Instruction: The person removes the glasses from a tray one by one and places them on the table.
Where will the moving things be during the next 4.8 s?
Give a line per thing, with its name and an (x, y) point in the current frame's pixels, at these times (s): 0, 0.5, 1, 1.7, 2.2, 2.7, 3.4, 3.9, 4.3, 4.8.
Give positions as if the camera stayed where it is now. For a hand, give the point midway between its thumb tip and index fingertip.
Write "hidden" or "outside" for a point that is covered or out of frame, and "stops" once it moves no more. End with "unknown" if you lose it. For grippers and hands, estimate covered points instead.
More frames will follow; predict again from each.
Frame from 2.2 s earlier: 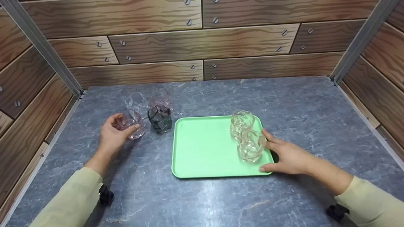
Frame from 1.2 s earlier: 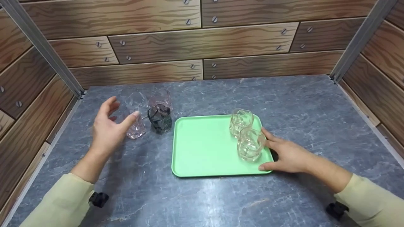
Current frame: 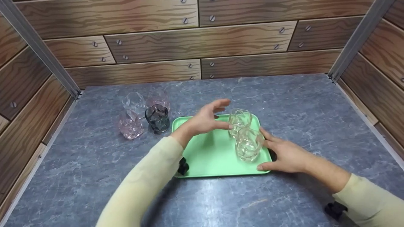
pale pink faceted glass: (240, 123) (240, 123) (239, 122) (221, 117) (208, 119) (178, 123) (155, 135) (153, 141) stops
left hand: (236, 116) (243, 120) (244, 121) (226, 114) (212, 119) (184, 122) (161, 135) (159, 140) stops

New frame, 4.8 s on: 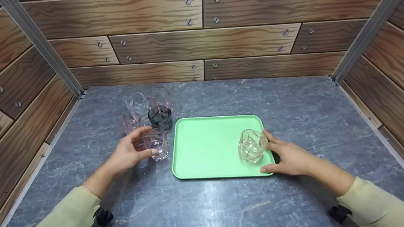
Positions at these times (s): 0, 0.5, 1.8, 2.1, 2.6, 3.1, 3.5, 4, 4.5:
left hand: (162, 143) (162, 142) (155, 139) (166, 132) (223, 129) (254, 136) (260, 140) (264, 143) (264, 145)

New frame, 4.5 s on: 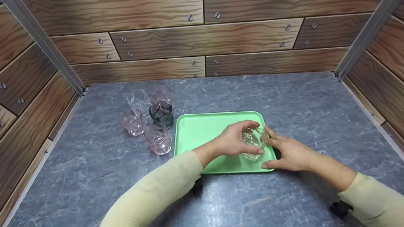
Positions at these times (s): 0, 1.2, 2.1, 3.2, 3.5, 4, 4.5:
pale pink faceted glass: (254, 143) (204, 119) (137, 118) (122, 136) (124, 142) (129, 148) (128, 145)
left hand: (265, 141) (215, 115) (149, 115) (133, 131) (136, 136) (140, 141) (139, 140)

